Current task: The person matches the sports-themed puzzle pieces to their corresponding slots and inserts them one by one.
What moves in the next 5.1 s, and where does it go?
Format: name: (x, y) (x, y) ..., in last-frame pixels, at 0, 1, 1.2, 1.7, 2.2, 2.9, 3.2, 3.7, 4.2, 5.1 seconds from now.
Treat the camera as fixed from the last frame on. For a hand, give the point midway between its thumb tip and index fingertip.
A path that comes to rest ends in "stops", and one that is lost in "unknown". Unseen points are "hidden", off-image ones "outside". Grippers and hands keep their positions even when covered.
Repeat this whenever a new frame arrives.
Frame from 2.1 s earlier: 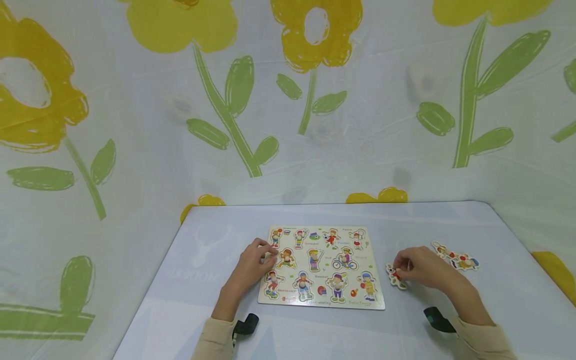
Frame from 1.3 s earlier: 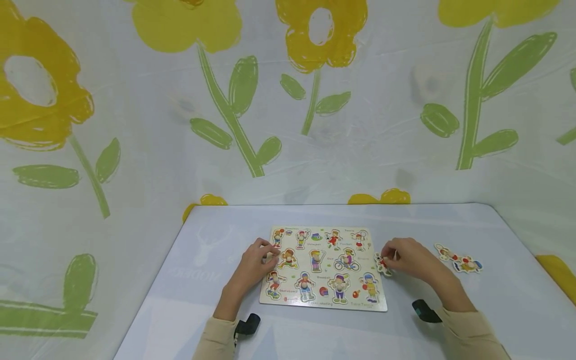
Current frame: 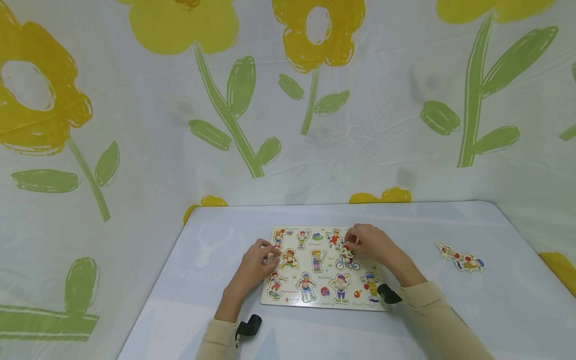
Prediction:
soccer player puzzle piece: (347, 250) (335, 241) stops
right hand: (346, 246) (332, 238) (333, 238) (333, 238) (334, 241) (350, 247) (363, 247) (383, 244) (406, 245) (447, 253)

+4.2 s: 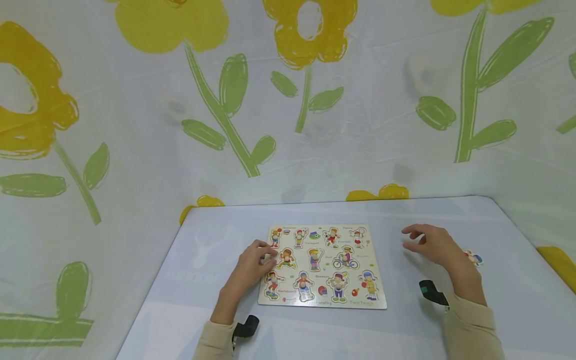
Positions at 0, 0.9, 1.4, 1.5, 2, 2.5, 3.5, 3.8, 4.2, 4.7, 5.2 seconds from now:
puzzle piece of child in red and white: (445, 248) (444, 248) (445, 248) (445, 248) (442, 248) (439, 249) (420, 244) (412, 246) (401, 245) (389, 248) (377, 247)
right hand: (403, 242) (445, 250) (450, 251) (450, 252) (440, 249) (439, 250) (418, 246) (411, 246) (398, 246) (386, 247) (375, 245)

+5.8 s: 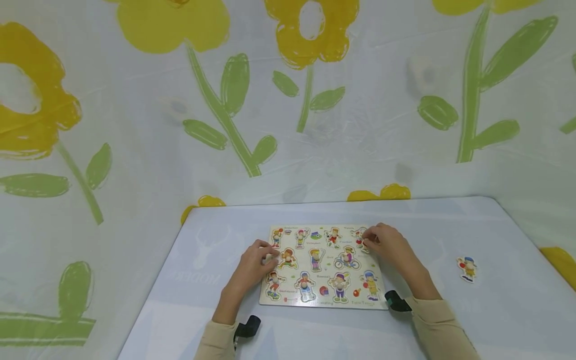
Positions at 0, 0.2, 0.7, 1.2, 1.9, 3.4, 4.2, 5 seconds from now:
right hand: (364, 242) (362, 242) (357, 237) (355, 240) (355, 240) (405, 256) (442, 261) (466, 270)

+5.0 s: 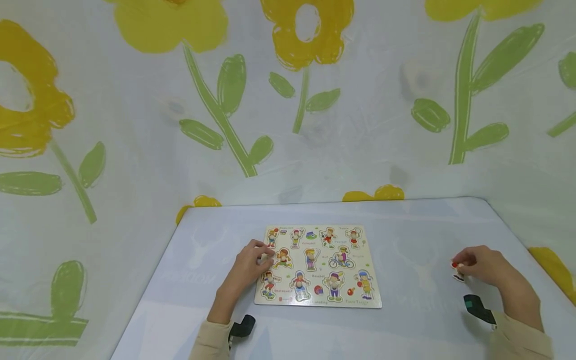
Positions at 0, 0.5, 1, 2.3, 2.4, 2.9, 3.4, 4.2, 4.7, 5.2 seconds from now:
puzzle piece of child in yellow with blue cap: (460, 269) (460, 269) (459, 270) (443, 267) (441, 267) (436, 267) (428, 267) (410, 270) (402, 272) (390, 276)
right hand: (458, 269) (460, 269) (459, 268) (442, 265) (441, 265) (434, 264) (427, 265) (409, 270) (399, 272) (387, 276)

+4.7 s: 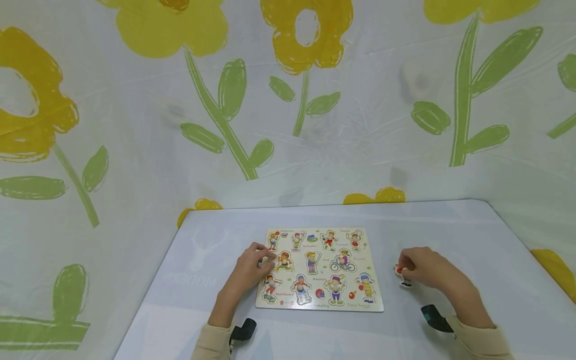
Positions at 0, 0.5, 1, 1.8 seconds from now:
puzzle piece of child in yellow with blue cap: (403, 275) (391, 279) (380, 283) (369, 289)
right hand: (401, 275) (389, 279) (378, 282) (369, 287)

